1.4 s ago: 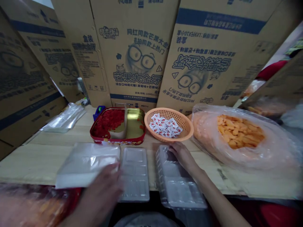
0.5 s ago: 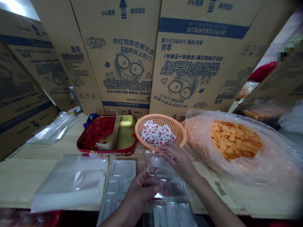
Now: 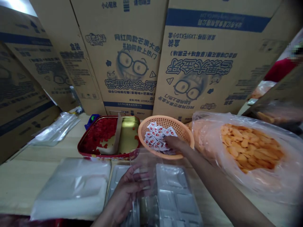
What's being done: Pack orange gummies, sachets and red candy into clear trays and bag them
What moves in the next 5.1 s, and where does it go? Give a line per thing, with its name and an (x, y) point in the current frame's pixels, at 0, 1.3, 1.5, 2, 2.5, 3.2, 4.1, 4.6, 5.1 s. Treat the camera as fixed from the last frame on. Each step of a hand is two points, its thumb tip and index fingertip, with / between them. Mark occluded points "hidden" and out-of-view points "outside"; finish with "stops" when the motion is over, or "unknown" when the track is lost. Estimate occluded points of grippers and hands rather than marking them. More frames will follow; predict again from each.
clear compartment tray: (146, 186) (146, 173) (148, 174) (161, 175) (162, 175) (182, 186) (172, 184) (169, 189) (145, 204)
white and red sachet: hidden (137, 167) (140, 167) (152, 168) (152, 168) (180, 177) (163, 176) (158, 183) (133, 199)
white and red sachet: hidden hidden (167, 143) (167, 163) (167, 163) hidden (180, 172) (179, 182) (155, 199)
orange gummy: hidden hidden hidden hidden hidden (173, 154) (162, 158) (160, 162) (138, 175)
orange gummy: hidden hidden hidden hidden hidden hidden hidden (207, 164) (150, 174)
left hand: (145, 184)/(141, 165) (139, 172)/(136, 153) (142, 172)/(139, 153) (154, 174)/(149, 154) (156, 175)/(150, 155) (185, 190)/(177, 163) (167, 187)/(159, 160) (158, 197)/(159, 172) (130, 215)/(135, 185)
right hand: (168, 146)/(166, 145) (167, 135)/(167, 136) (163, 142)/(163, 142) (213, 136)/(207, 135) unknown

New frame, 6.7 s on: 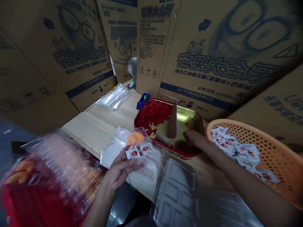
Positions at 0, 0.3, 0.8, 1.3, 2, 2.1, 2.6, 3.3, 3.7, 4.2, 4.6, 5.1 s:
clear compartment tray: (143, 156) (143, 156) (144, 157) (142, 156) (135, 153) (136, 153) (138, 152) (140, 150) (136, 152) (135, 152) (137, 159) (137, 168)
white and red sachet: (133, 153) (134, 152) (135, 153) (135, 153) (126, 150) (128, 149) (130, 150) (131, 147) (128, 150) (126, 152) (129, 156) (128, 165)
white and red sachet: (146, 148) (147, 148) (148, 148) (147, 147) (138, 144) (139, 143) (142, 144) (143, 142) (140, 144) (139, 145) (141, 151) (142, 161)
orange gummy: (131, 140) (132, 140) (133, 140) (132, 140) (123, 138) (124, 137) (127, 138) (129, 135) (125, 137) (124, 139) (126, 143) (125, 152)
orange gummy: (139, 136) (140, 136) (140, 137) (140, 138) (131, 135) (132, 134) (134, 134) (136, 132) (133, 134) (131, 135) (134, 140) (135, 149)
small red-orange candy: hidden hidden (157, 165) (153, 162) (148, 158) (148, 158) (152, 159) (153, 156) (150, 158) (149, 160) (153, 169) (153, 180)
small red-orange candy: hidden hidden hidden (138, 172) (131, 169) (132, 168) (134, 169) (136, 166) (133, 169) (132, 171) (134, 178) (132, 189)
small red-orange candy: hidden hidden hidden hidden hidden hidden (134, 165) (136, 162) (133, 164) (132, 167) (134, 173) (132, 184)
small red candy: hidden hidden hidden hidden hidden hidden hidden hidden (138, 159) (137, 161) (140, 168) (143, 180)
left hand: (135, 160)/(132, 143) (135, 160)/(133, 144) (136, 161)/(134, 146) (136, 159)/(134, 146) (127, 157)/(125, 142) (128, 157)/(126, 142) (130, 156)/(128, 143) (132, 154)/(129, 140) (128, 156)/(126, 142) (127, 157)/(124, 142) (130, 163)/(129, 147) (129, 173)/(128, 156)
right hand: (189, 138)/(187, 139) (173, 154)/(173, 154) (159, 154)/(158, 156) (144, 164)/(143, 164) unknown

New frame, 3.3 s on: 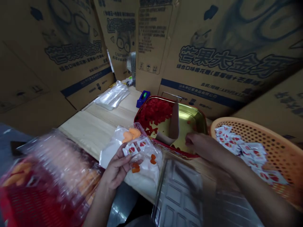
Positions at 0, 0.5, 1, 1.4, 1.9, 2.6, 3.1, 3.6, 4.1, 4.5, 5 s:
clear compartment tray: (139, 153) (135, 154) (134, 155) (137, 162) (136, 173) (135, 181) (133, 182) (135, 182) (155, 217) (154, 204) (188, 213)
white and red sachet: (130, 149) (126, 152) (125, 154) (128, 159) (127, 170) (124, 178) (122, 179) (126, 180) (145, 207) (142, 196) (176, 197)
white and red sachet: (143, 144) (140, 145) (138, 147) (141, 153) (142, 165) (139, 171) (138, 173) (142, 175) (163, 208) (162, 194) (203, 213)
orange gummy: (127, 137) (123, 139) (122, 141) (124, 146) (124, 155) (120, 163) (119, 165) (124, 164) (142, 183) (141, 173) (181, 174)
orange gummy: (135, 133) (131, 135) (130, 136) (133, 142) (134, 152) (130, 158) (128, 160) (134, 160) (144, 166) (153, 171) (198, 182)
small red-orange candy: (153, 159) (150, 161) (149, 163) (154, 173) (154, 185) (152, 192) (150, 194) (152, 201) outside outside outside
small red-orange candy: (136, 170) (132, 174) (131, 176) (134, 183) (131, 196) (129, 207) (127, 208) (129, 210) outside outside outside
small red-orange candy: (135, 165) (132, 168) (131, 171) (133, 178) (131, 190) (129, 200) (127, 202) (128, 204) outside (142, 224) (168, 223)
small red candy: hidden (138, 163) (137, 165) (139, 172) (143, 186) (141, 194) (139, 196) (141, 199) outside (159, 226) outside
small red candy: hidden hidden hidden hidden (139, 184) (136, 192) (134, 194) (137, 196) outside (154, 220) outside
clear plastic tray lid: (180, 197) (180, 197) (180, 197) (180, 197) (180, 197) (175, 197) (176, 196) (182, 221) (158, 199) (155, 196) (185, 204)
left hand: (131, 157)/(128, 142) (127, 159)/(125, 144) (126, 161)/(123, 143) (129, 168)/(128, 149) (127, 178)/(127, 160) (124, 189)/(123, 167) (121, 191)/(120, 165) (125, 190)/(127, 164) (143, 215)/(147, 189) (143, 211)/(144, 184) (144, 152)/(145, 147)
right hand: (185, 144)/(184, 147) (155, 124)/(153, 127) unknown

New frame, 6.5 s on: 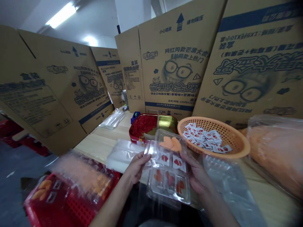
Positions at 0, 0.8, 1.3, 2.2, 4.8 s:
clear compartment tray: (171, 166) (179, 125) (176, 134) (157, 157) hidden
white and red sachet: (164, 158) (173, 119) (170, 128) (150, 156) hidden
white and red sachet: (179, 163) (186, 128) (184, 136) (164, 157) hidden
orange gummy: (166, 143) (185, 112) (179, 117) (152, 140) hidden
orange gummy: (176, 145) (196, 117) (190, 122) (162, 140) hidden
small red-orange candy: (180, 187) (175, 142) (172, 153) (165, 175) hidden
small red-orange candy: (158, 177) (161, 127) (161, 139) (146, 171) hidden
small red-orange candy: (159, 173) (163, 125) (158, 139) (146, 168) hidden
small red candy: (170, 180) (169, 135) (169, 145) (156, 174) hidden
small red candy: (168, 175) (169, 131) (164, 143) (154, 169) hidden
clear plastic tray lid: (171, 166) (179, 125) (176, 133) (157, 157) hidden
clear plastic bag: (159, 169) (168, 169) (170, 177) (154, 174) hidden
left hand: (152, 156)/(149, 158) (159, 164)/(152, 153) (152, 158)/(147, 152) (147, 151)/(149, 151) unknown
right hand: (179, 153)/(178, 149) (193, 122)/(195, 123) (189, 129)/(190, 128) (167, 145)/(168, 140) (207, 171)/(206, 171)

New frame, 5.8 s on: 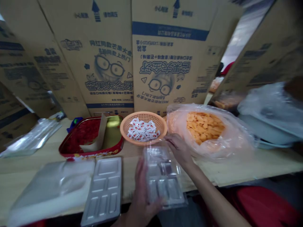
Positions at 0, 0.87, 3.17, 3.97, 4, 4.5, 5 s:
clear compartment tray: (163, 175) (166, 163) (163, 163) (158, 168) (158, 167) (148, 167) (122, 166)
orange gummy: hidden hidden (157, 142) (152, 143) (152, 142) (144, 145) (123, 146)
orange gummy: hidden hidden hidden (204, 119) (203, 119) (151, 146) (130, 146)
left hand: (163, 196)/(147, 161) (162, 161)/(155, 152) (158, 161)/(154, 150) (152, 163)/(151, 151) (152, 163)/(150, 151) (142, 167)/(139, 149) (123, 167)/(123, 152)
right hand: (166, 140)/(162, 140) (198, 143)/(189, 137) (198, 133)/(199, 134) (201, 120)/(200, 117) (201, 120)/(200, 117) (147, 139)/(147, 137) (133, 144)/(130, 146)

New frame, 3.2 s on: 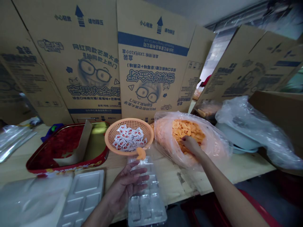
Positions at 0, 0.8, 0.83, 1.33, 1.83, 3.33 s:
clear compartment tray: (143, 180) (139, 184) (139, 183) (131, 183) (107, 184) (84, 180)
orange gummy: (141, 153) (135, 155) (135, 154) (126, 158) (104, 160) (84, 157)
orange gummy: hidden (186, 129) (185, 128) (134, 157) (112, 159) (94, 154)
left hand: (139, 176)/(138, 162) (133, 178)/(134, 163) (133, 179)/(133, 163) (121, 184)/(121, 162) (101, 185)/(103, 166) (81, 181)/(85, 163)
right hand: (181, 141)/(182, 142) (183, 129)/(183, 126) (183, 129)/(183, 126) (131, 150)/(131, 148) (116, 156)/(112, 159) (118, 135)/(121, 133)

